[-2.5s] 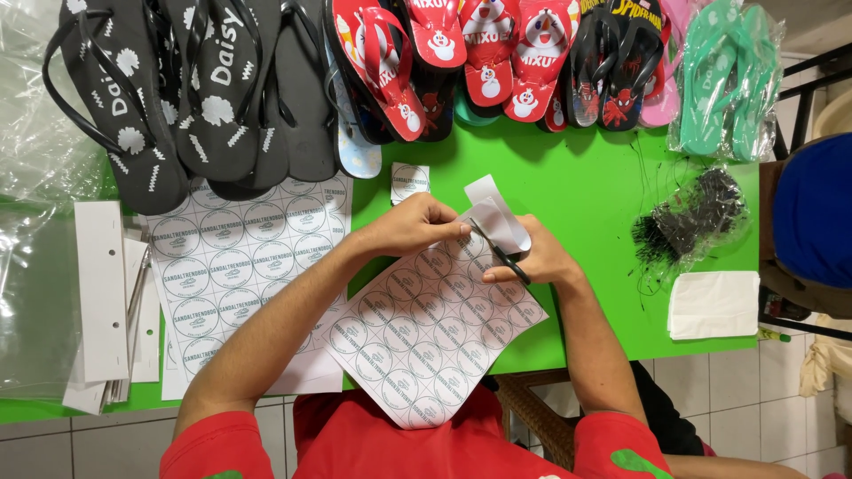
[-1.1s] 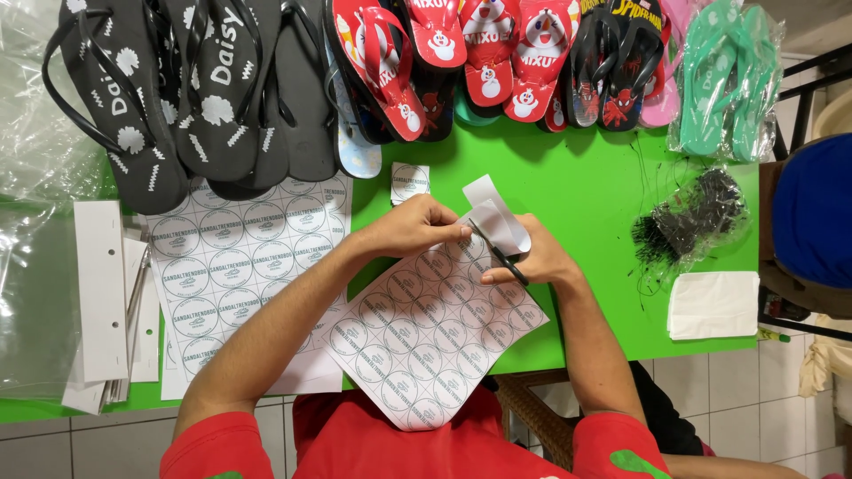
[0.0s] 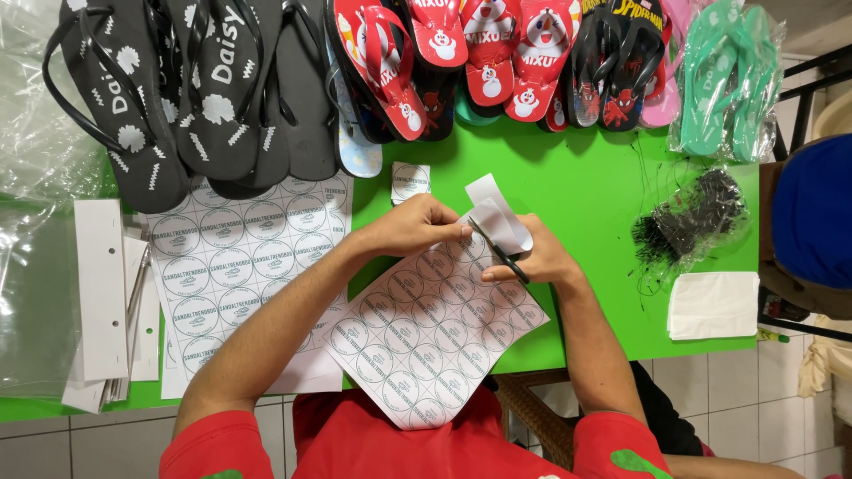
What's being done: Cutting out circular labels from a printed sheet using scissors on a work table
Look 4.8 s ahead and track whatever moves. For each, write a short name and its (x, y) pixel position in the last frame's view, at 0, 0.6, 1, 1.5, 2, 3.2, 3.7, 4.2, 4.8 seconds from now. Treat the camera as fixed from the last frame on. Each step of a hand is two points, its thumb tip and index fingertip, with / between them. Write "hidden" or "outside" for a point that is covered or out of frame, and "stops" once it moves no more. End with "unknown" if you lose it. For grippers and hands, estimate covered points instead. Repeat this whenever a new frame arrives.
black-handled scissors: (499, 251) (500, 252) (499, 253) (499, 253) (499, 252) (498, 252) (521, 238) (541, 232) (530, 238)
white paper strip: (498, 216) (498, 218) (497, 218) (496, 218) (498, 219) (498, 221) (519, 202) (518, 163) (518, 163)
right hand: (483, 280)/(500, 258) (485, 279)/(499, 255) (483, 283)/(494, 256) (482, 282)/(495, 256) (482, 281)/(496, 256) (484, 278)/(499, 254) (500, 266)/(506, 243) (520, 257)/(520, 218) (503, 262)/(508, 226)

